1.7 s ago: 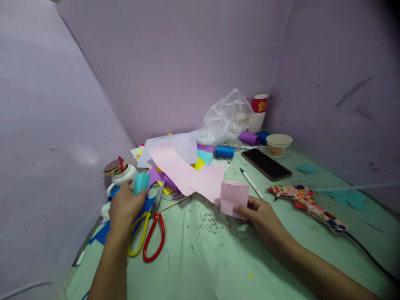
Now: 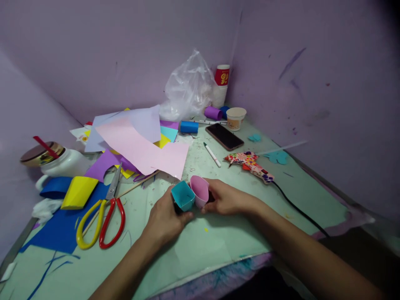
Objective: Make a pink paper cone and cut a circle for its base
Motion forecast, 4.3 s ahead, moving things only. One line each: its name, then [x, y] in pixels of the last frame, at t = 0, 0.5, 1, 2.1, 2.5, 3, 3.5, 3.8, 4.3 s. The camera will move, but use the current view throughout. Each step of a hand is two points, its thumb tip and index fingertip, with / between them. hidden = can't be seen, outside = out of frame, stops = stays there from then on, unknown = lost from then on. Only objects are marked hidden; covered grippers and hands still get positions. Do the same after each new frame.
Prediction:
pink rolled paper cone: [199, 191] [200, 181] [194, 174] [181, 181] [186, 183] [186, 183] [185, 186] stops
turquoise paper tube: [183, 197] [113, 169] [109, 171] stops
left hand: [191, 211]/[187, 195] [128, 183]/[117, 184] [101, 172]/[89, 174] [169, 193]/[169, 190] [175, 193]/[176, 197] [174, 190]/[181, 206] [171, 193]/[181, 194] [174, 195]/[178, 206] [177, 194]/[174, 210]
right hand: [202, 213]/[194, 198] [202, 195]/[191, 186] [198, 175]/[186, 183] [200, 183]/[197, 180] [198, 184]/[195, 183] [200, 188]/[205, 180] [200, 186]/[207, 190] [199, 186]/[201, 176] [200, 190]/[200, 181]

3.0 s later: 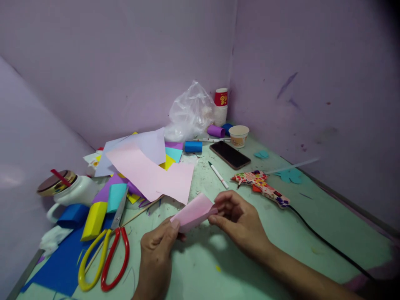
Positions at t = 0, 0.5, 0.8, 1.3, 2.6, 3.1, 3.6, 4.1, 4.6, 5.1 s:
pink rolled paper cone: [193, 212] [191, 217] [192, 218] [193, 218] [196, 218] [194, 228] [192, 224] [185, 218] [182, 216] [186, 217]
floral hot glue gun: [259, 183] [259, 183] [259, 183] [259, 183] [259, 183] [259, 183] [259, 183] [259, 183] [258, 185] [253, 200]
left hand: [180, 221]/[188, 241] [177, 226]/[188, 226] [181, 227]/[185, 240] [184, 226]/[181, 246] [189, 228]/[188, 227] [164, 217]/[164, 223] [189, 233]/[186, 211] [184, 222]/[188, 211] [181, 220]/[182, 209] [185, 221]/[189, 215]
right hand: [208, 219]/[213, 209] [208, 217]/[216, 222] [206, 217]/[208, 203] [207, 222]/[207, 210] [211, 216]/[217, 219] [210, 223]/[213, 225] [206, 223]/[211, 224] [237, 201]/[233, 189] [258, 194]/[261, 193] [258, 219]/[246, 204]

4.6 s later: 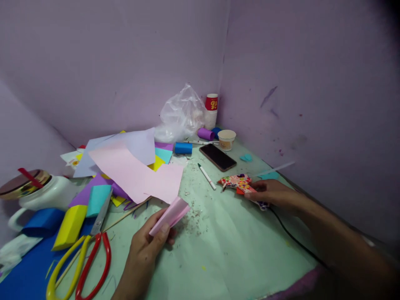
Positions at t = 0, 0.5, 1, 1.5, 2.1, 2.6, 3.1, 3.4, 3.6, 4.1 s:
pink rolled paper cone: [170, 217] [174, 218] [179, 227] stops
floral hot glue gun: [242, 186] [238, 200] [232, 215] [233, 220] [232, 223] [229, 226] [224, 230] [220, 234] [226, 230] hidden
left hand: [169, 222]/[170, 210] [173, 222]/[177, 216] [177, 226]/[184, 226] [177, 226]/[184, 227] [178, 228]/[185, 232] [179, 227]/[186, 230] [180, 229]/[186, 233] [181, 229]/[187, 236] [179, 228]/[186, 233] [177, 228]/[183, 232]
right hand: [242, 194]/[246, 194] [242, 217]/[232, 203] [238, 231]/[233, 227] [242, 232]/[229, 222] [242, 235]/[225, 220] [242, 237]/[222, 221] [238, 239]/[218, 228] [234, 241]/[215, 232] [242, 237]/[221, 226] unknown

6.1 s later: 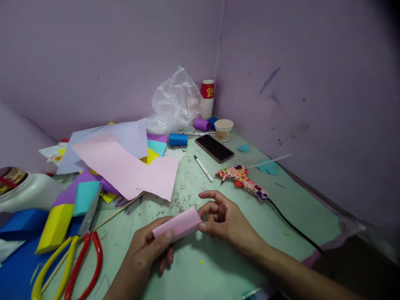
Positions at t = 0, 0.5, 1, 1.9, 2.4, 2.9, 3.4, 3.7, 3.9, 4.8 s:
pink rolled paper cone: [177, 226] [180, 228] [182, 230] [183, 232] [179, 227] [179, 225] [172, 219] [177, 216] [179, 217] [176, 216]
left hand: [174, 225]/[182, 220] [177, 230]/[183, 224] [183, 234]/[186, 224] [183, 239]/[185, 222] [178, 229]/[181, 222] [176, 227]/[180, 223] [170, 220]/[178, 223] [175, 227]/[178, 204] [181, 233]/[184, 217] [172, 224]/[175, 223]
right hand: [197, 229]/[199, 198] [199, 232]/[197, 199] [199, 238]/[192, 199] [196, 241]/[189, 202] [200, 236]/[195, 191] [202, 229]/[197, 194] [204, 223]/[203, 188] [180, 246]/[181, 203] [173, 240]/[172, 212] [182, 214]/[173, 211]

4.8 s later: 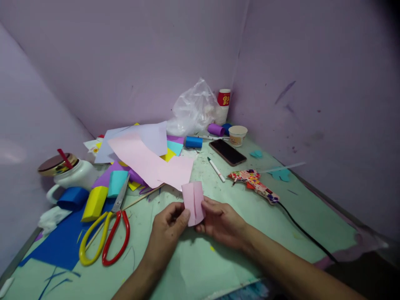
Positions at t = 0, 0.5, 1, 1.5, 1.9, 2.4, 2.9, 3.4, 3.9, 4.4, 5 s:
pink rolled paper cone: [193, 203] [192, 202] [191, 201] [187, 204] [186, 199] [176, 196] stops
floral hot glue gun: [253, 182] [253, 182] [253, 182] [253, 182] [253, 182] [251, 181] [227, 197] [215, 206] [213, 207] [213, 208] [219, 217]
left hand: [191, 208]/[192, 210] [191, 212]/[185, 198] [194, 215]/[195, 215] [195, 216]/[199, 203] [191, 210]/[190, 199] [185, 203]/[184, 197] [186, 204]/[182, 196] [190, 205]/[183, 197] [190, 204]/[183, 196] stops
right hand: [199, 201]/[190, 200] [198, 209]/[189, 197] [197, 204]/[188, 199] [193, 203]/[181, 204] [232, 186]/[229, 181] [252, 191]/[253, 192] [226, 215]/[216, 208] [215, 221]/[204, 201] [213, 222]/[202, 201] [213, 226]/[204, 209] [221, 234]/[208, 216]

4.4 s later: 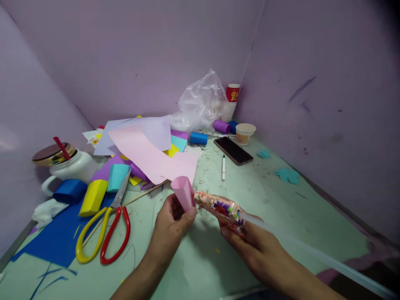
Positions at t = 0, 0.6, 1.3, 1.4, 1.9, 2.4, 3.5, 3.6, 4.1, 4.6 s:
pink rolled paper cone: [184, 194] [182, 193] [197, 200] [202, 204] [209, 211] [211, 210] [206, 205] [205, 206] [202, 206] [188, 199]
floral hot glue gun: [221, 209] [229, 219] [265, 189] stops
left hand: [195, 204]/[188, 194] [193, 203]/[186, 193] [194, 204]/[196, 200] [196, 210]/[200, 204] [200, 213]/[207, 213] [198, 210]/[204, 207] [204, 218]/[200, 200] [204, 216]/[201, 203] [201, 213]/[197, 203] [187, 205]/[182, 198]
right hand: [221, 228]/[211, 209] [230, 238]/[215, 217] [271, 186]/[271, 179] [264, 194]/[258, 167] [221, 221]/[211, 179] [218, 217]/[212, 182] [211, 215]/[208, 183] [211, 217]/[207, 184] [210, 218]/[207, 184] [231, 201]/[233, 190]

